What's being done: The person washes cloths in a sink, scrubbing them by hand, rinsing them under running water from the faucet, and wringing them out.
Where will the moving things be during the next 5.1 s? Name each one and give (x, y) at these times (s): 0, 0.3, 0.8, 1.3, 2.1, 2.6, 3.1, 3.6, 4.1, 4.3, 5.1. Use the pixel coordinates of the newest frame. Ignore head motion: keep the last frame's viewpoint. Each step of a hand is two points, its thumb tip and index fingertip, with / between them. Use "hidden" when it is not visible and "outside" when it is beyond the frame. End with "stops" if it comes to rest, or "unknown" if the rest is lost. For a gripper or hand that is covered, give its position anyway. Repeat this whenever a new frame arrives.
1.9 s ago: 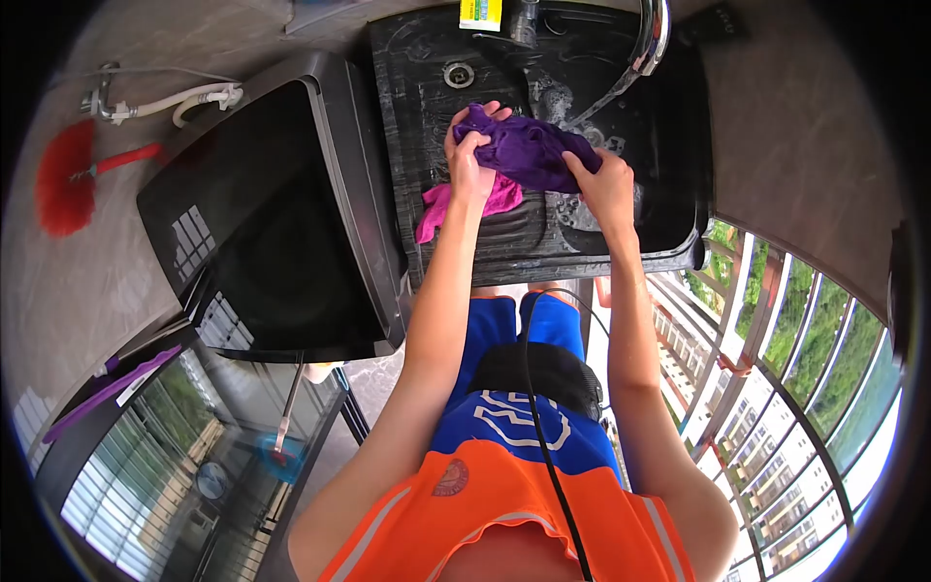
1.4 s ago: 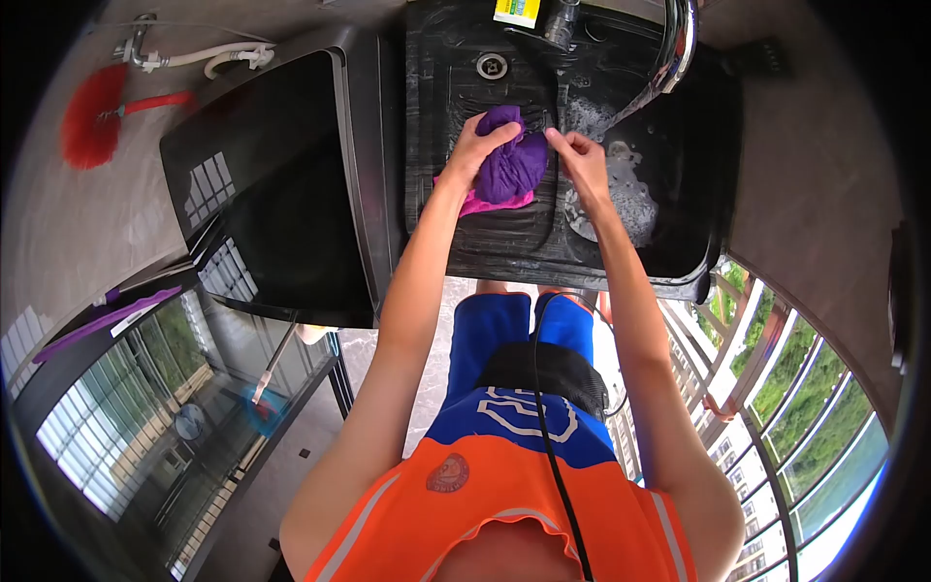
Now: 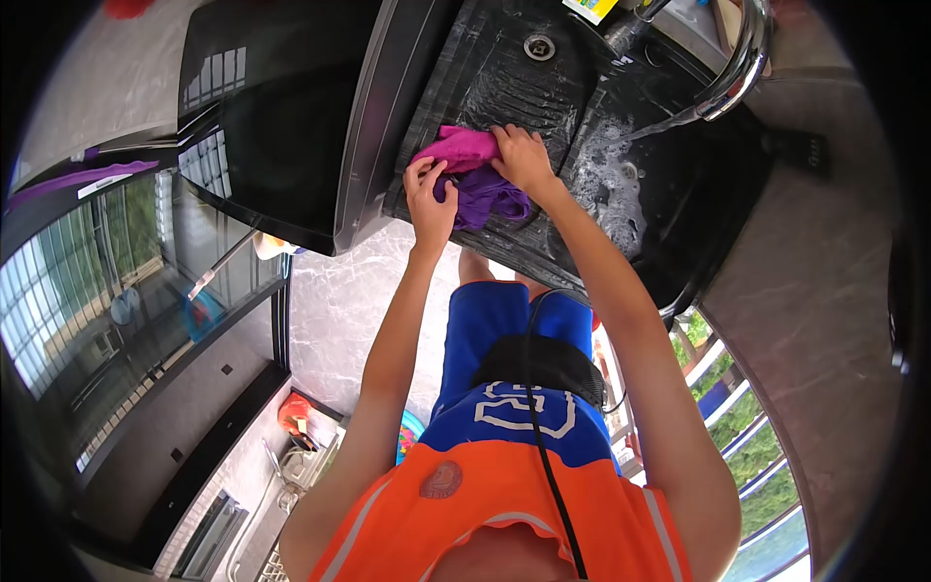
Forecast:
pink cloth: (460, 147) (496, 125) (527, 88) (525, 53) (529, 96) (530, 118) (530, 118) (530, 118) (530, 118) (526, 111) (533, 88)
chrome gooseneck faucet: (752, 51) (752, 51) (752, 51) (752, 51) (752, 51) (756, 61) (725, 60) (672, 23) (630, 7) (641, 20) (641, 20)
left hand: (449, 182)/(450, 168) (477, 177)/(489, 162) (491, 92)/(483, 76) (482, 27)/(486, 35) (520, 79)/(519, 44) (566, 62)/(553, 37) (592, 13)/(589, 15) (535, 39)/(531, 28) (492, 75)/(488, 60) (500, 103)/(484, 80) (491, 65)/(476, 76)
right hand: (501, 160)/(496, 125) (513, 112)/(515, 109) (545, 89)/(538, 88) (610, 80)/(634, 66) (542, 92)/(552, 77) (720, 99)/(746, 85) (692, 71)/(716, 59) (627, 33)/(659, 19) (584, 16)/outside (570, 84)/(576, 77) (582, 100)/(587, 97)

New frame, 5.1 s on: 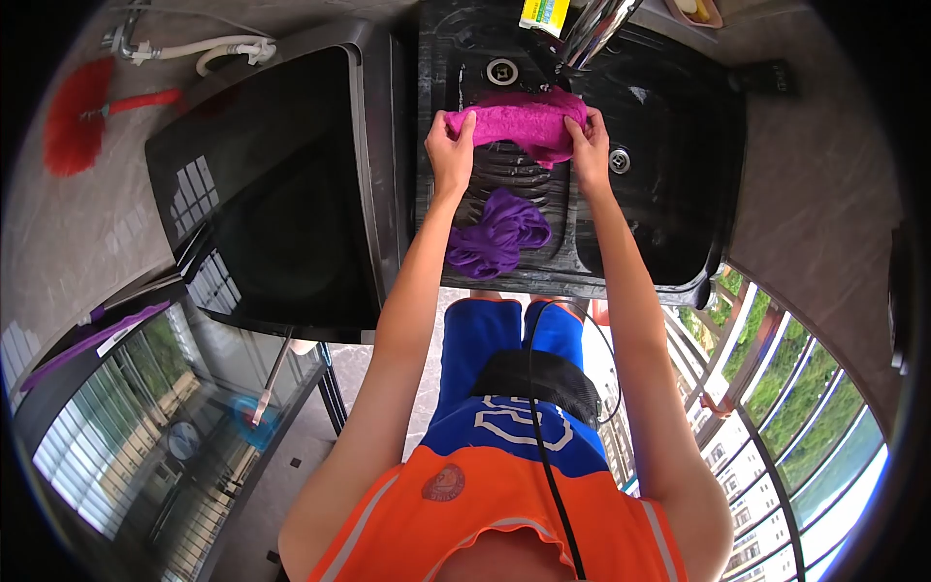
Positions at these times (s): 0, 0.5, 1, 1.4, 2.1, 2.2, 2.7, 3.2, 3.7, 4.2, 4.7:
pink cloth: (519, 124) (515, 144) (545, 129) (548, 129) (540, 113) (519, 124) (554, 133) (554, 133) (532, 124) (633, 163) (657, 161)
chrome gooseneck faucet: (599, 25) (599, 25) (599, 25) (599, 25) (599, 25) (599, 25) (607, 1) (752, 86) (761, 106) stops
left hand: (472, 114)/(460, 129) (479, 113)/(477, 96) (503, 99)/(496, 104) (505, 105)/(498, 104) (507, 94)/(493, 106) (501, 114)/(487, 119) (637, 43)/(626, 37) (781, 121)/(767, 87) (526, 141)/(515, 115) (639, 155)/(625, 142) (629, 134)/(623, 140)
right hand: (567, 118)/(569, 113) (546, 127)/(557, 110) (507, 103)/(516, 106) (510, 105)/(519, 112) (515, 92)/(524, 92) (538, 102)/(541, 97) (555, 66)/(554, 36) (704, 175)/(684, 169) (708, 126)/(685, 121) (638, 144)/(626, 130) (688, 135)/(686, 130)

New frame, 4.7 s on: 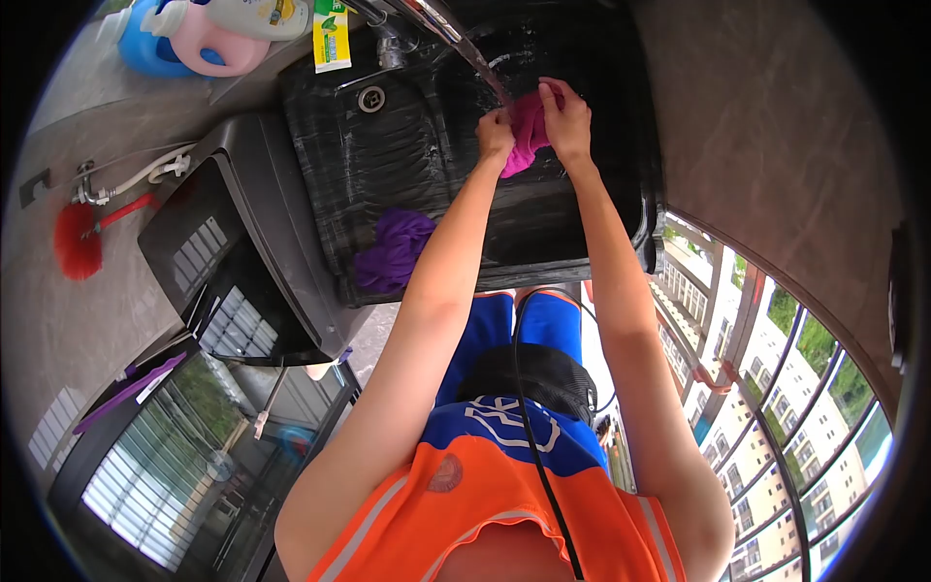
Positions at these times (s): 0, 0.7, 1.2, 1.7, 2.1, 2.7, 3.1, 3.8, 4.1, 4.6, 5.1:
pink cloth: (527, 128) (548, 116) (542, 116) (539, 152) (513, 107) (538, 133) (528, 135) (504, 120) (497, 116) (480, 150) (506, 130)
left hand: (506, 109)/(507, 116) (470, 108)/(496, 93) (475, 101)/(462, 88) (527, 157)/(537, 139) (502, 143)/(549, 161) (498, 97)/(517, 83) (494, 85)/(520, 89) (518, 96)/(514, 91) (515, 102)/(501, 103) (471, 83)/(484, 122) (524, 81)/(530, 91)
right hand: (540, 85)/(542, 80) (576, 109)/(596, 83) (632, 116)/(634, 95) (519, 108)/(520, 127) (524, 105)/(536, 89) (595, 147)/(617, 126) (503, 125)/(500, 86) (489, 135)/(487, 133) (484, 145)/(501, 144) (475, 163)/(477, 145) (518, 122)/(498, 133)

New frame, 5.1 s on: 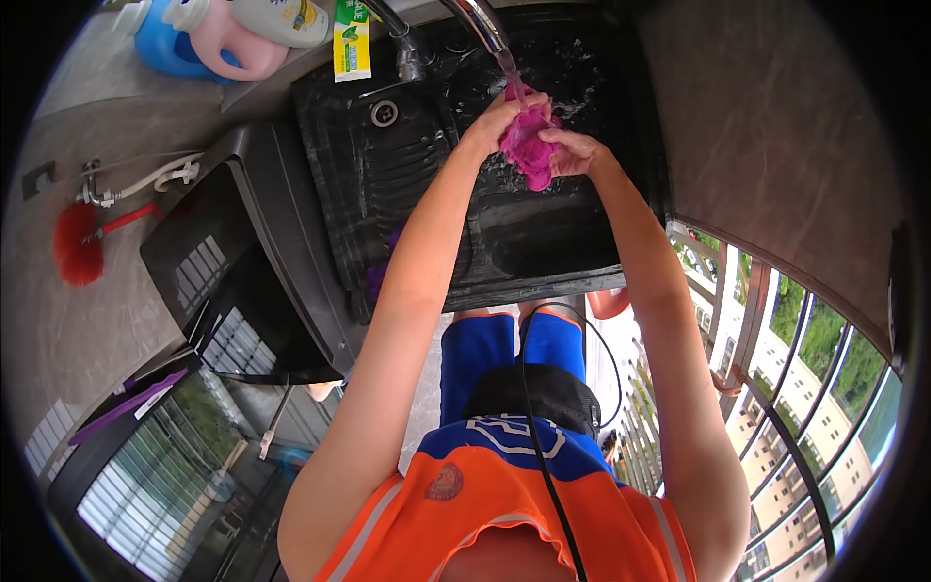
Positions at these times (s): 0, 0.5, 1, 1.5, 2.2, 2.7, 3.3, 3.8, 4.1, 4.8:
purple cloth: (381, 268) (381, 268) (381, 268) (381, 268) (381, 268) (381, 268) (387, 278) (377, 272) (354, 255) (325, 244)
pink cloth: (529, 140) (516, 125) (430, 166) (421, 203) (485, 200) (474, 195) (552, 132) (545, 141) stops
round drain stopper: hidden hidden hidden (448, 102) (537, 151) (535, 151) (535, 151) (535, 151) hidden hidden
left hand: (542, 94)/(547, 104) (520, 94)/(518, 114) (418, 125)/(422, 152) (410, 166)/(416, 191) (471, 164)/(477, 187) (438, 162)/(453, 172) (423, 244)/(410, 230) (405, 263)/(389, 254) (392, 240)/(375, 218) (347, 208)/(347, 172)
right hand: (537, 134)/(515, 145) (497, 161)/(513, 157) (468, 121)/(480, 105) (448, 100)/(463, 85) (536, 153)/(542, 147) (516, 159)/(527, 158) (545, 145)/(569, 134) (419, 256)/(403, 240) (467, 170)/(465, 151) (401, 216)/(421, 196)

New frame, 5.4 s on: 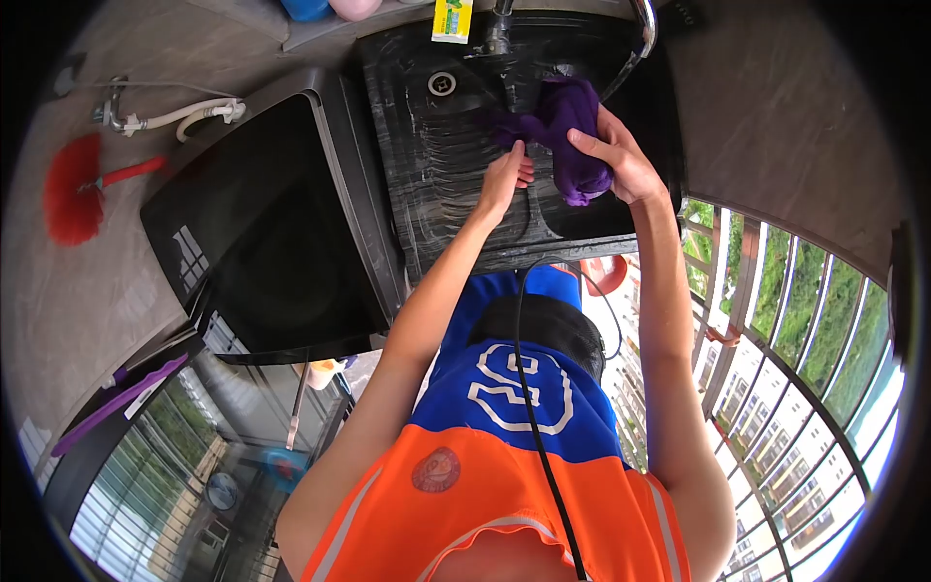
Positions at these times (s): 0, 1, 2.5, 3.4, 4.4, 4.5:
purple cloth: (567, 134) (594, 104) (462, 164) (454, 157) (466, 136) (486, 155)
left hand: (524, 152)/(531, 158) (593, 75)/(572, 83) (442, 147)/(440, 142) (462, 142)/(454, 140) (457, 113)/(453, 123) (475, 128)/(471, 140)
right hand: (568, 132)/(560, 104) (590, 53)/(592, 65) (475, 156)/(473, 140) (462, 145)/(470, 140) (465, 111)/(483, 117) (489, 127)/(506, 130)

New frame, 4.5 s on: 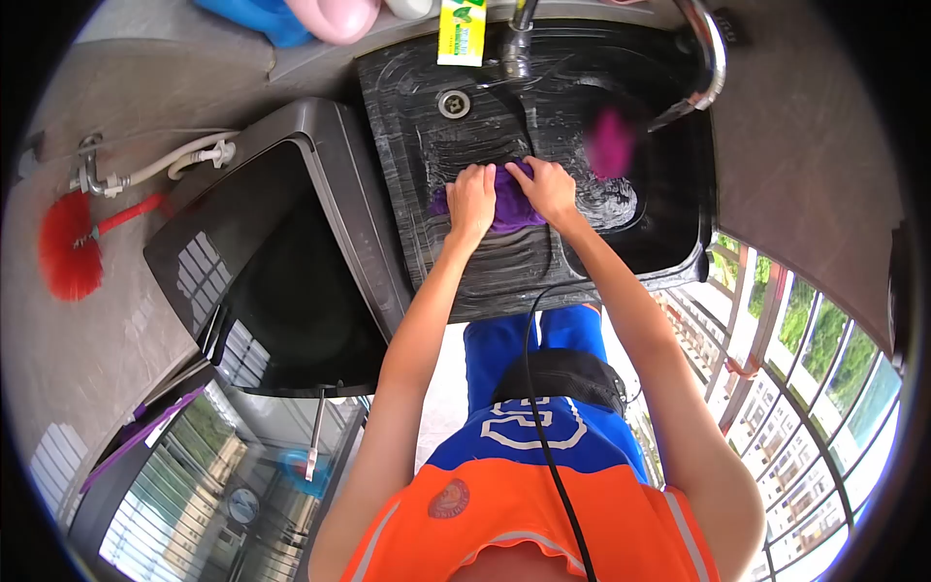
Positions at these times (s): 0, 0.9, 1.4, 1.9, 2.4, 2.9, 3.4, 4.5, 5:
purple cloth: (505, 199) (658, 139) (678, 161) (665, 141) (610, 159) (641, 136) (643, 150) (651, 182) (694, 197)
left hand: (493, 168)/(488, 179) (623, 122)/(627, 137) (657, 105)/(636, 83) (603, 113)/(595, 90) (581, 121)/(594, 105) (556, 109)/(551, 86) (578, 126)/(559, 112) (593, 155)/(607, 165) (589, 96)/(631, 94)
right hand: (509, 167)/(527, 167) (707, 121)/(692, 108) (720, 124)/(723, 116) (722, 121)/(733, 108) (613, 108)/(612, 87) (712, 103)/(720, 89) (701, 131)/(702, 118) (662, 117)/(650, 105) (751, 241)/(750, 220)

